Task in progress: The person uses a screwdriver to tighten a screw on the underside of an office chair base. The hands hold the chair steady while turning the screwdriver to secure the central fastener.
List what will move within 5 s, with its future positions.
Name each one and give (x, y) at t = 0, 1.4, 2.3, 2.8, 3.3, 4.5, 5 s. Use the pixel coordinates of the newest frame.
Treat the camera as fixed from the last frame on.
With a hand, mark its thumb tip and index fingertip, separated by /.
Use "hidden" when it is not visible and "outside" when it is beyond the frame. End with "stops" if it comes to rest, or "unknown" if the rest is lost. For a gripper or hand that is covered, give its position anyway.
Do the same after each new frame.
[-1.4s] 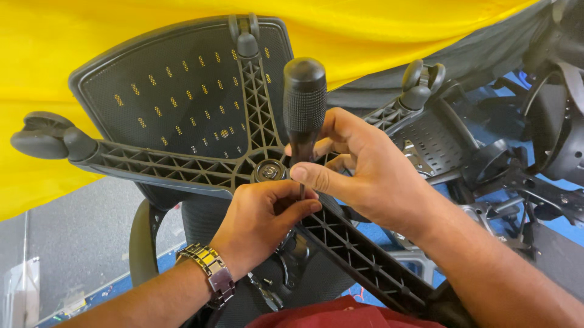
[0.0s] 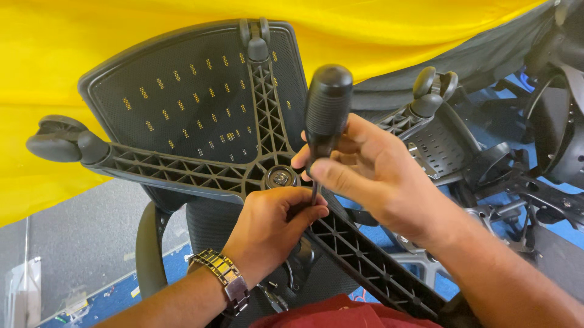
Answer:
right hand: (320, 170)/(307, 142) (315, 168)/(301, 151) (311, 177)/(306, 148) (314, 175)/(306, 149) (320, 172)/(302, 149) (311, 182)/(309, 155) (313, 175)/(311, 154)

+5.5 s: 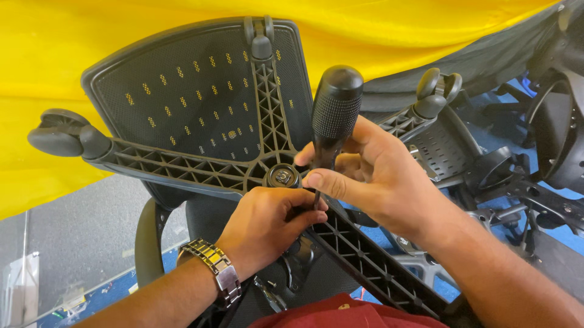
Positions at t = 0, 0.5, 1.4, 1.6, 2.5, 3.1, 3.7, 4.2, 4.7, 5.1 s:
black-handled screwdriver: (333, 125) (320, 126) (338, 133) (331, 124) (339, 144) (347, 145) (346, 140) (333, 144) (345, 142) (347, 140)
left hand: (323, 216)/(320, 209) (321, 217)/(319, 212) (325, 220)/(320, 213) (323, 216)/(321, 211) (332, 221)/(325, 206) (333, 223)/(324, 207) (331, 221)/(328, 209) (331, 222)/(328, 211) (331, 230)/(329, 209) (331, 221)/(329, 206)
right hand: (314, 177)/(313, 143) (313, 178)/(310, 150) (312, 186)/(312, 161) (324, 179)/(304, 156) (327, 184)/(317, 164) (329, 187)/(320, 172) (332, 183)/(315, 168) (329, 187)/(319, 169) (323, 187)/(319, 172) (321, 186)/(312, 177)

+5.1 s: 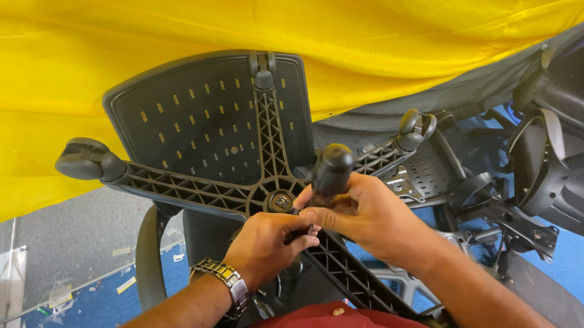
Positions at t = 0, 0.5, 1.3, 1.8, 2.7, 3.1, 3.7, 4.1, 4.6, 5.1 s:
black-handled screwdriver: (330, 178) (338, 177) (325, 178) (334, 176) (327, 170) (324, 175) (327, 175) (329, 162) (323, 158) (309, 151)
left hand: (315, 241)/(315, 227) (315, 245)/(314, 230) (315, 240)/(314, 231) (315, 240)/(315, 229) (315, 240)/(316, 228) (313, 239)/(310, 232) (314, 239)/(313, 230) (315, 238)/(308, 232) (308, 240)/(303, 231) (318, 238)/(314, 229)
right hand: (307, 216)/(301, 207) (311, 217)/(305, 208) (313, 219)/(304, 203) (312, 216)/(305, 207) (315, 210)/(306, 195) (316, 220)/(302, 197) (311, 218)/(303, 204) (316, 212)/(299, 197) (313, 205)/(296, 192) (306, 207)/(300, 191)

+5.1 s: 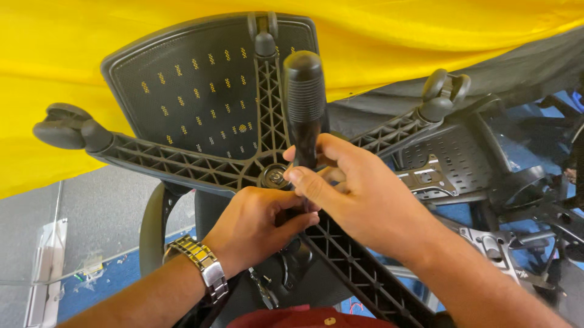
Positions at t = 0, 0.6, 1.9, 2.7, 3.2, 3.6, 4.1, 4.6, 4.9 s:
black-handled screwdriver: (305, 114) (281, 111) (298, 129) (289, 127) (296, 125) (296, 121) (288, 118) (298, 120) (288, 123)
left hand: (315, 219)/(313, 209) (313, 219)/(304, 213) (302, 217)/(291, 211) (308, 220)/(305, 210) (305, 220)/(303, 209) (306, 221)/(302, 211) (305, 223)/(300, 212) (303, 223)/(298, 210) (300, 223)/(295, 215)
right hand: (296, 179)/(294, 162) (294, 176)/(298, 158) (287, 189)/(279, 159) (294, 185)/(287, 164) (293, 181)/(284, 154) (290, 178)/(281, 154) (291, 181)/(279, 160) (291, 185)/(282, 153) (288, 185)/(286, 165)

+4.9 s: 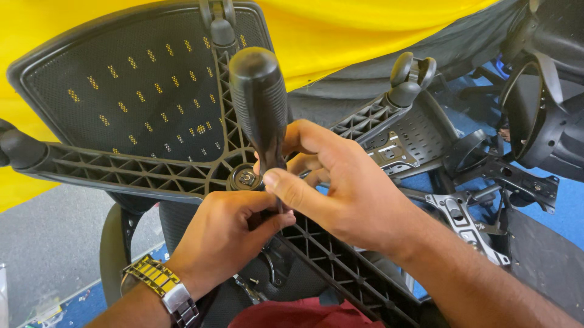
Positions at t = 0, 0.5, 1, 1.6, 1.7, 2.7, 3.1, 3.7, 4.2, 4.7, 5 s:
black-handled screwdriver: (263, 114) (269, 114) (288, 124) (280, 119) (278, 123) (291, 110) (292, 110) (282, 116) (296, 118) (284, 117) (274, 110)
right hand: (272, 183)/(267, 161) (275, 185)/(260, 161) (273, 192)/(262, 177) (273, 190)/(262, 170) (268, 193)/(269, 169) (279, 175)/(266, 160) (284, 181)/(263, 158) (270, 184)/(264, 154) (269, 189)/(270, 166) (261, 189)/(260, 162) (274, 182)/(256, 155)

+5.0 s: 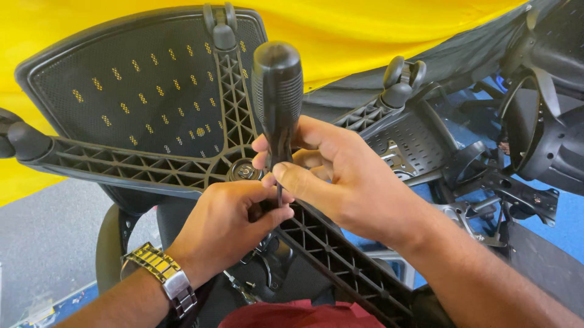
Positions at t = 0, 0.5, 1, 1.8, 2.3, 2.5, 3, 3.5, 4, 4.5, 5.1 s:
black-handled screwdriver: (278, 108) (270, 115) (289, 113) (297, 107) (295, 111) (297, 117) (305, 120) (297, 116) (298, 125) (309, 122) (309, 122)
left hand: (286, 215)/(283, 202) (289, 218)/(280, 203) (284, 218)/(281, 202) (285, 218)/(282, 206) (291, 218)/(283, 201) (290, 215)/(285, 203) (289, 218)/(284, 202) (288, 221)/(284, 201) (288, 220)/(272, 213) (289, 217)/(278, 209) (290, 218)/(278, 204)
right hand: (278, 173)/(261, 149) (273, 182)/(268, 160) (271, 174)/(268, 150) (287, 175)/(271, 150) (275, 180)/(265, 159) (274, 185)/(269, 166) (285, 182)/(266, 158) (279, 176)/(263, 158) (271, 192)/(267, 178) (295, 195)/(253, 161) (285, 194)/(270, 183)

